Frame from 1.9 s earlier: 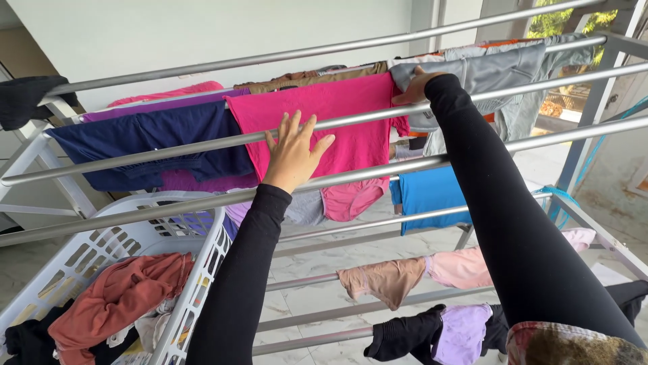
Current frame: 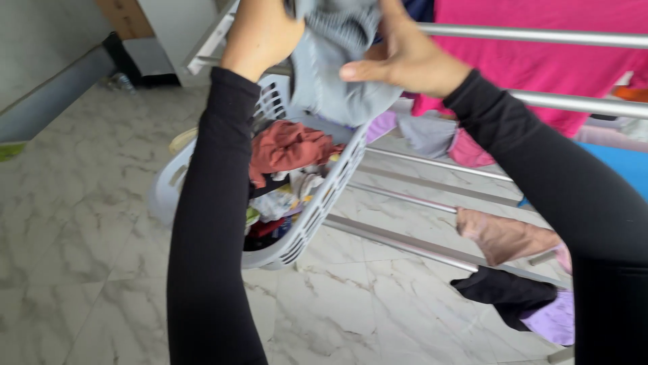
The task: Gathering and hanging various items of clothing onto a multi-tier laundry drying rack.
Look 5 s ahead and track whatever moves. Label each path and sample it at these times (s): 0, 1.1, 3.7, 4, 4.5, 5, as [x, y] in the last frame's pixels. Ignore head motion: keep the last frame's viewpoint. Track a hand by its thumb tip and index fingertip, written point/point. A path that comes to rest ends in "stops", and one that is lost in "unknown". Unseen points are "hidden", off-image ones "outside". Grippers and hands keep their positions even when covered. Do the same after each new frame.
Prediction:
gray garment: [339, 61] [263, 166] stops
magenta shirt: [537, 61] [537, 61] [218, 48] [207, 98] [274, 130] [270, 121]
right hand: [345, 77]/[352, 0] [334, 130]/[331, 109] [244, 59]/[246, 6] [245, 124]/[214, 105] [306, 136]/[298, 113] [331, 59]/[330, 44]

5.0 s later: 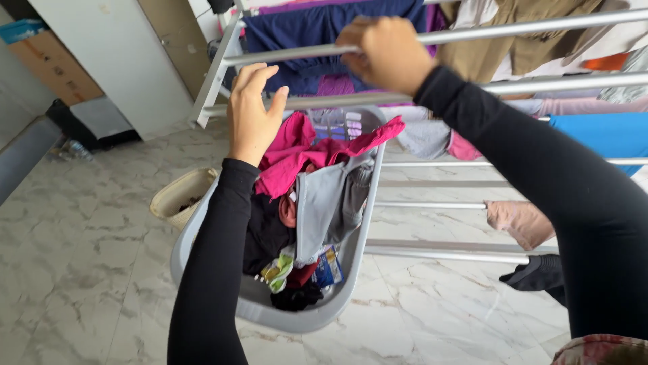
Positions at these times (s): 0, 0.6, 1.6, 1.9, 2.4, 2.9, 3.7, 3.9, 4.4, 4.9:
magenta shirt: [304, 154] [304, 154] [304, 154] [304, 154] [277, 162] [279, 172] [260, 157] stops
navy blue garment: [309, 43] [320, 42] [295, 47] [270, 127] [238, 232] [252, 255] [223, 229] stops
tan underwear: [518, 221] [518, 221] [518, 221] [518, 221] [518, 221] [518, 221] [518, 221] [518, 221] [518, 217] [551, 209]
left hand: [284, 91]/[276, 74] [307, 78]/[292, 50] [290, 53]/[184, 3] [222, 147]/[199, 103] [278, 253]/[267, 205] [290, 236]/[272, 220] [509, 216]/[502, 183] [534, 222]/[523, 191] [534, 225]/[521, 198] [566, 223]/[536, 181]
right hand: [347, 68]/[343, 53] [386, 3]/outside [310, 8]/[295, 15] [277, 71]/[262, 79] [322, 170]/[317, 152] [322, 180]/[314, 162] [544, 211]/[557, 192] [546, 220]/[556, 197] [553, 210]/[549, 203] [582, 189]/[578, 192]

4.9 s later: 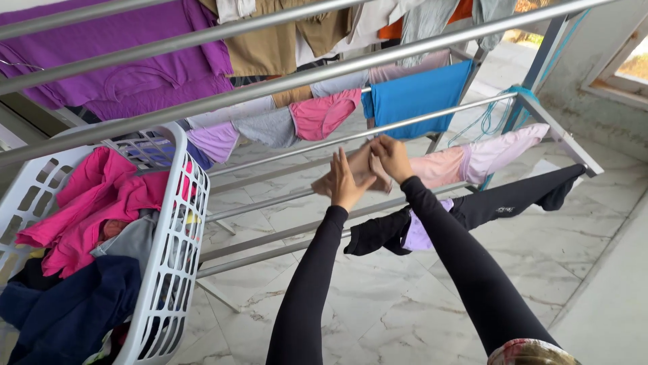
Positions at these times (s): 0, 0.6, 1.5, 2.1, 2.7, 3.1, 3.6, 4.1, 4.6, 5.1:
tan underwear: [356, 172] [343, 169] [46, 234] outside stops
peach-pink underwear: [439, 167] [454, 165] [389, 145] [171, 203] [51, 292] [38, 316] stops
pale pink underwear: [501, 151] [501, 151] [501, 151] [501, 151] [501, 151] [501, 151] [502, 149] [506, 154] [411, 145] [162, 226]
left hand: [374, 180]/[341, 149] [327, 169]/[328, 160] [30, 241]/outside [176, 241]/[97, 199] [7, 280]/outside [289, 200]/[256, 154] [411, 192]/[389, 140] [420, 190]/[390, 137] [417, 173]/[372, 108] [170, 198]/[185, 176]
right hand: [375, 145]/[375, 148] [409, 166]/[412, 152] [394, 122]/[404, 116] [155, 168]/[159, 162] [192, 185]/[185, 167] [352, 157]/[359, 130] [448, 168]/[468, 136] [479, 149]/[480, 145] [441, 123]/[441, 120] [341, 163]/[322, 141]

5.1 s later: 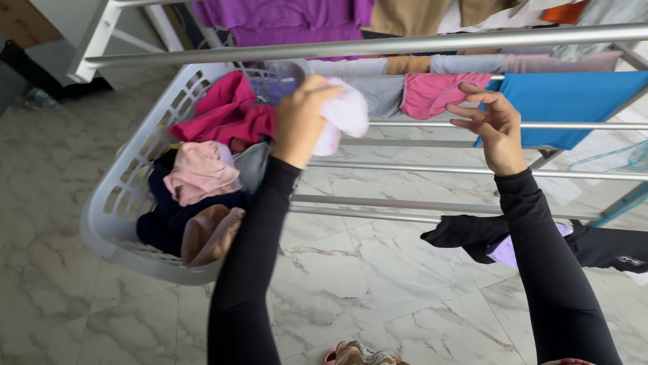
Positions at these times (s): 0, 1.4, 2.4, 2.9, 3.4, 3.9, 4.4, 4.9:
pale pink underwear: [339, 112] [248, 141] stops
small black garment: [464, 234] [465, 235] [476, 178] [314, 124] [249, 128] stops
lavender underwear: [508, 248] [508, 248] [508, 248] [508, 248] [508, 248] [508, 248] [508, 248] [572, 278]
left hand: [323, 105]/[343, 90] [494, 214]/[491, 152] [459, 149]/[472, 138] [283, 91]/[279, 79] [251, 106]/[207, 75] [297, 163]/[270, 129] [328, 104]/[310, 89] [535, 201]/[545, 151]
right hand: [475, 128]/[469, 99] [481, 235]/[479, 216] [477, 194]/[483, 166] [360, 138]/[367, 108] [308, 76]/[308, 65] [290, 132]/[291, 114] [437, 145]/[443, 122] [561, 252]/[554, 210]

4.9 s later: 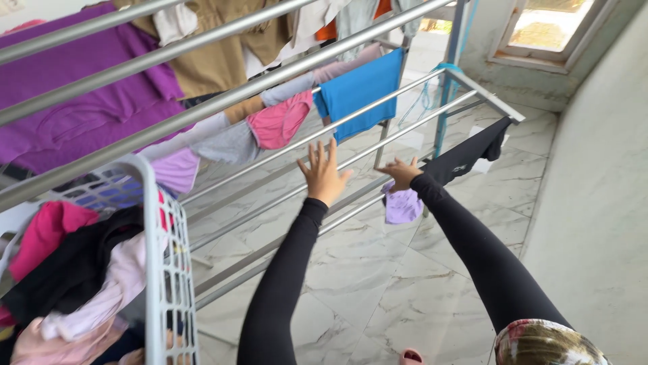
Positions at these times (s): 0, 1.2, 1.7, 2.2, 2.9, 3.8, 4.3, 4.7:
lavender underwear: [403, 203] [272, 163] [87, 247] [46, 306] stops
black shorts with logo: [466, 157] [466, 157] [466, 157] [466, 157] [477, 157] [436, 126] [351, 152] [143, 217]
left hand: [348, 171]/[330, 137] [247, 154]/[240, 145] [36, 250]/[12, 256] [226, 175]/[207, 166] [393, 176]/[373, 136] [430, 161]/[384, 104] [320, 130]/[312, 95] [109, 178]/[93, 150]
right hand: [393, 190]/[373, 166] [306, 138]/[293, 136] [272, 156]/[261, 156] [339, 136]/[331, 134] [420, 188]/[412, 164] [460, 67]/[446, 62] [369, 95]/[353, 69] [218, 239]/[192, 194]

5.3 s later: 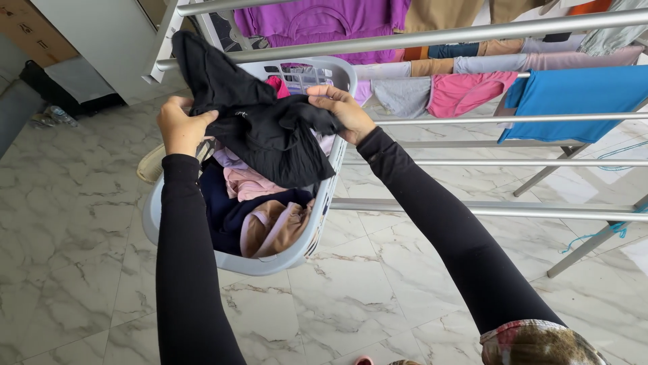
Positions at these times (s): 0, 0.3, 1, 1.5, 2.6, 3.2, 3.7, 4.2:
black shorts with logo: [265, 124] [270, 151] [274, 150] [284, 150] stops
gray plastic laundry basket: [258, 172] [258, 172] [258, 172] [279, 172] [297, 167] [284, 163] [276, 157] [250, 141]
left hand: [216, 114]/[196, 102] [227, 117]/[199, 82] [265, 144]/[246, 126] [220, 190]/[186, 169] [180, 234]/[173, 224] [164, 236]/[148, 222] [155, 218]/[145, 205] [127, 171]/[123, 160]
right hand: [314, 101]/[310, 95] [311, 100]/[305, 90] [317, 132]/[314, 122] [346, 86]/[349, 64] [389, 88]/[386, 79] [375, 86]/[375, 77] [369, 82]/[370, 74] [367, 81]/[371, 74]

